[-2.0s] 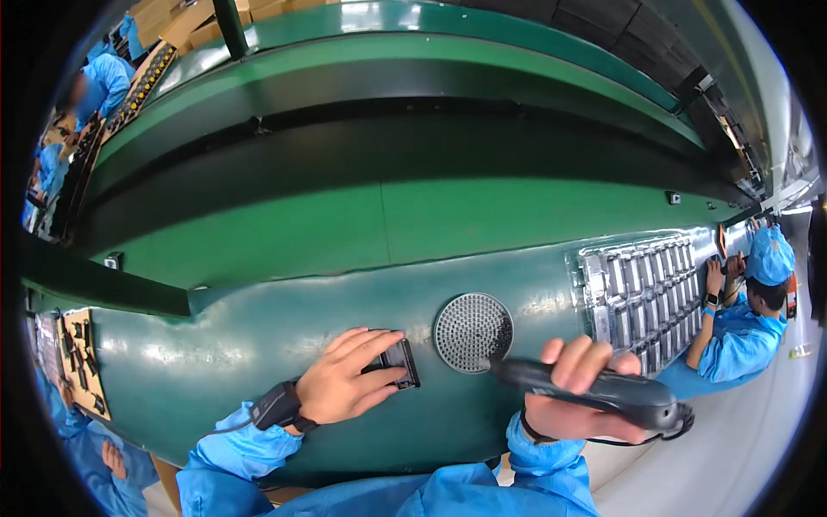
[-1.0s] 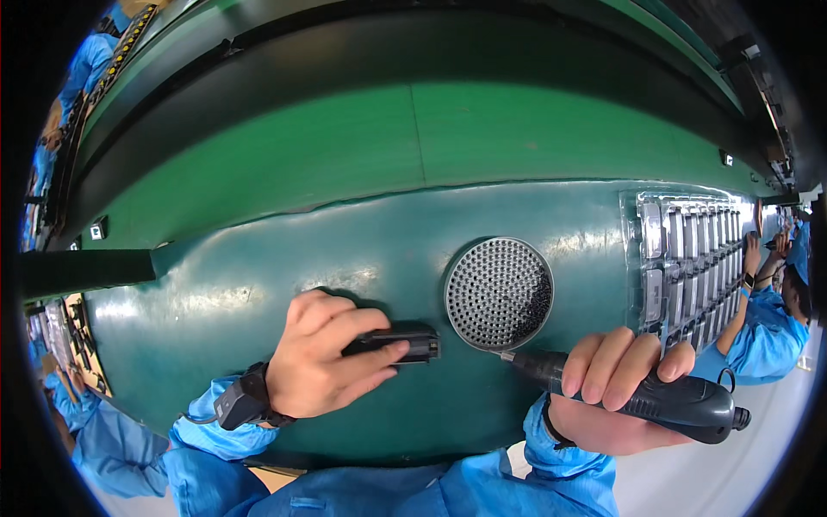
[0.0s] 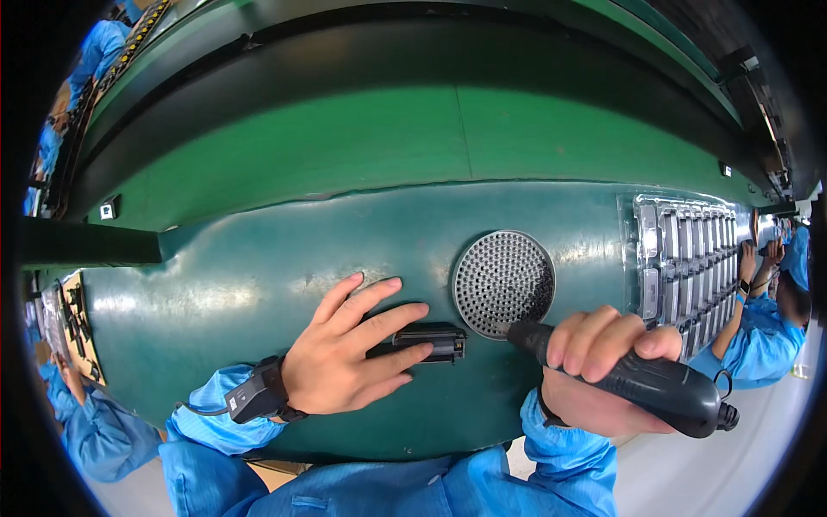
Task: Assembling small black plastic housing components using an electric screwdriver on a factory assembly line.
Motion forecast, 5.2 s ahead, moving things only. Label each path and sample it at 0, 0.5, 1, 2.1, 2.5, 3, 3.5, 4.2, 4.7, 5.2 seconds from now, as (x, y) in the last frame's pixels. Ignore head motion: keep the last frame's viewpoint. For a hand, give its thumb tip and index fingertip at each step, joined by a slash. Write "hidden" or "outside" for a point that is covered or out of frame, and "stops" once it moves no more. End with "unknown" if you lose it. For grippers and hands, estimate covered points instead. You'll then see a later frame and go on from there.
dark electric screwdriver: (623, 376) (607, 422) (576, 427) (579, 462) (569, 437) (561, 432) (555, 422) (594, 470) (593, 386) (585, 376)
left hand: (396, 377)/(425, 353) (418, 412)/(440, 396) (413, 397)/(432, 378) (427, 414)/(414, 377) (415, 375)/(429, 332) (419, 377)/(430, 334) (419, 371)/(425, 332) (419, 372)/(423, 330) (409, 384)/(415, 337) (415, 384)/(420, 340)
right hand: (689, 430)/(652, 346) (696, 433)/(659, 416) (665, 434)/(602, 417) (651, 500)/(581, 455) (630, 497)/(574, 419) (612, 505)/(566, 418) (616, 491)/(556, 411) outside/(612, 470) (664, 460)/(594, 357) (664, 435)/(591, 342)

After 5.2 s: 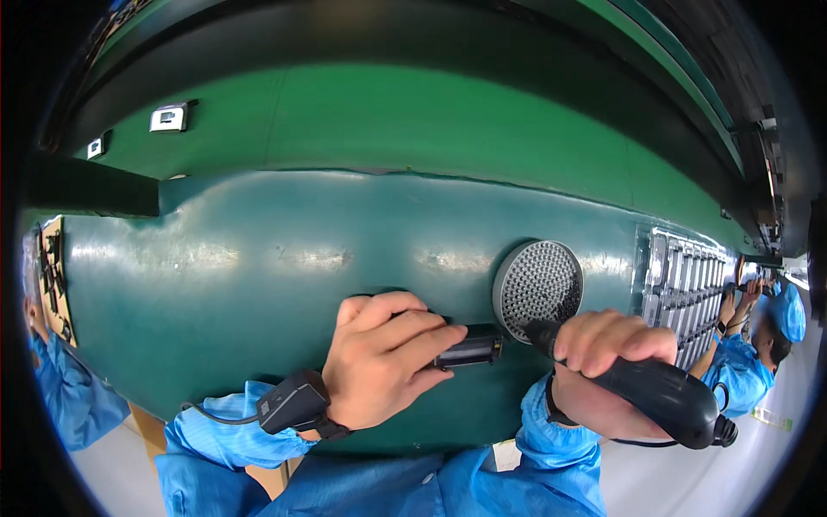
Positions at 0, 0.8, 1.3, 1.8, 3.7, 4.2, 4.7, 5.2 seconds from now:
dark electric screwdriver: (627, 381) (554, 425) (551, 426) (528, 446) (560, 440) (526, 460) (642, 386) (638, 368)
left hand: (437, 378)/(456, 335) (441, 381)/(464, 336) (441, 380)/(465, 336) (441, 379)/(464, 331) (436, 378)/(463, 333) (435, 376)/(466, 332) (442, 383)/(473, 331) (436, 379)/(465, 344)
right hand: (682, 431)/(636, 353) (624, 490)/(562, 427) (630, 489)/(561, 426) (521, 464)/(516, 429) (634, 477)/(564, 444) (500, 477)/(513, 447) (701, 430)/(668, 382) (697, 417)/(657, 348)

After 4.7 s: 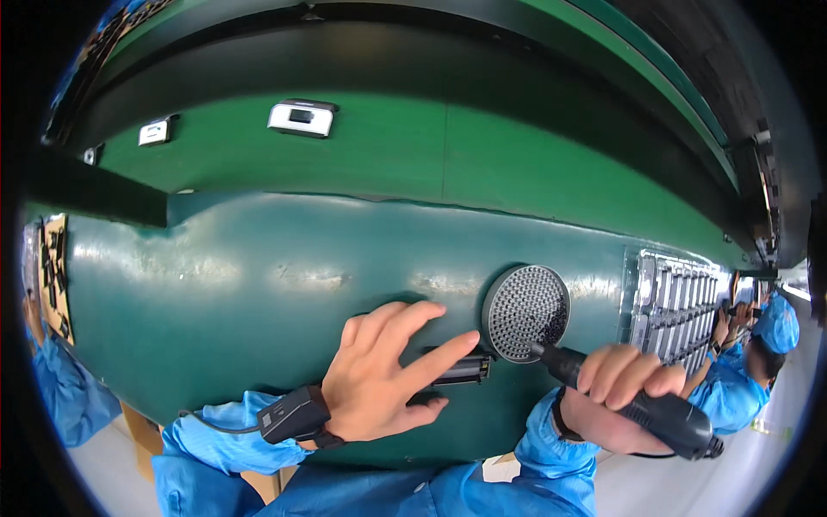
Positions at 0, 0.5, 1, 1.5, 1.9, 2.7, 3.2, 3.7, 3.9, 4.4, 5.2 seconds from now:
dark electric screwdriver: (627, 399) (622, 382) (558, 450) (562, 432) (595, 433) (623, 395) (616, 399) (611, 412) (579, 469) (468, 469) (474, 457)
black hinged plastic housing: (455, 367) (449, 371) (445, 370) (447, 371) (449, 368) (431, 393) (438, 401) (420, 390) (428, 385) (433, 380) (431, 378)
left hand: (434, 398)/(464, 349) (429, 395)/(456, 360) (426, 393)/(457, 360) (428, 394)/(458, 360) (428, 390)/(458, 352) (397, 376)/(414, 378) (410, 382)/(416, 383) (422, 409)/(419, 362) (416, 408)/(424, 372) stops
right hand: (688, 439)/(652, 394) (684, 427)/(640, 362) (579, 499)/(585, 476) (535, 454)/(565, 438) (601, 450)/(561, 418) (691, 402)/(649, 378) (688, 400)/(644, 382) (693, 413)/(660, 390) (662, 496)/(626, 472) outside/(499, 512) outside/(495, 476)

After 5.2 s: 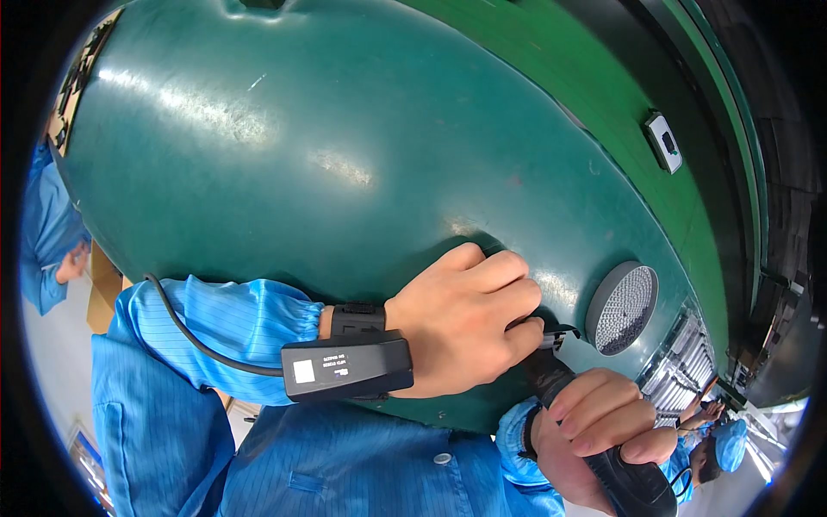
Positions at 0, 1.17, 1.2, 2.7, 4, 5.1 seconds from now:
dark electric screwdriver: (601, 437) (634, 441) (638, 438) (672, 402) (677, 442) (651, 446)
black hinged plastic housing: (534, 336) (529, 344) (530, 342) (452, 332) outside outside
black housing with silver face: outside outside outside outside hidden (476, 316)
left hand: (491, 357)/(531, 330) (483, 357)/(529, 324) (480, 357)/(528, 322) (425, 311)/(457, 315) (597, 139)/(666, 134) (411, 360)/(458, 342)
right hand: (629, 516)/(635, 458) (665, 493)/(648, 432) (677, 497)/(662, 429) (709, 430)/(711, 399) (695, 471)/(700, 425) outside/(701, 453)

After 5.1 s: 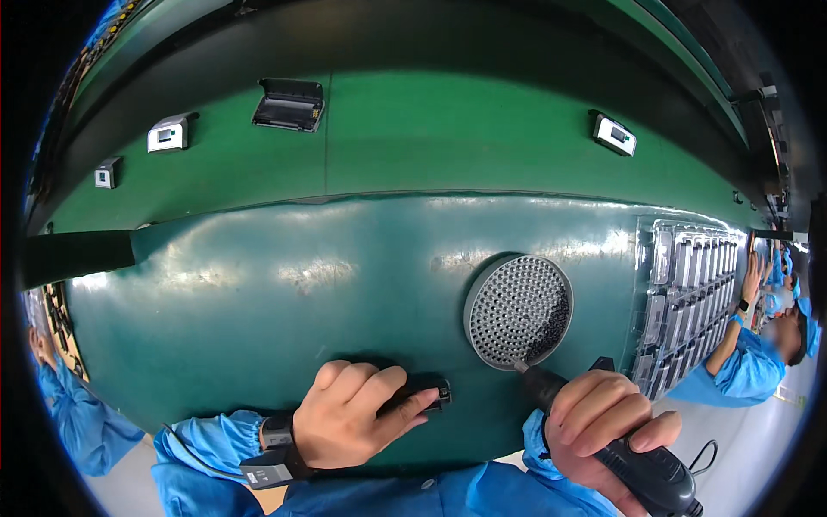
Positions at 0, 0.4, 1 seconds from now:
dark electric screwdriver: (611, 442) (601, 441) (535, 486)
black housing with silver face: (411, 396) (429, 393) (431, 387)
left hand: (407, 429)/(427, 405) (407, 424)/(450, 391) (410, 417)/(442, 385)
right hand: outside/(660, 446) outside/(629, 434) outside/(554, 516)

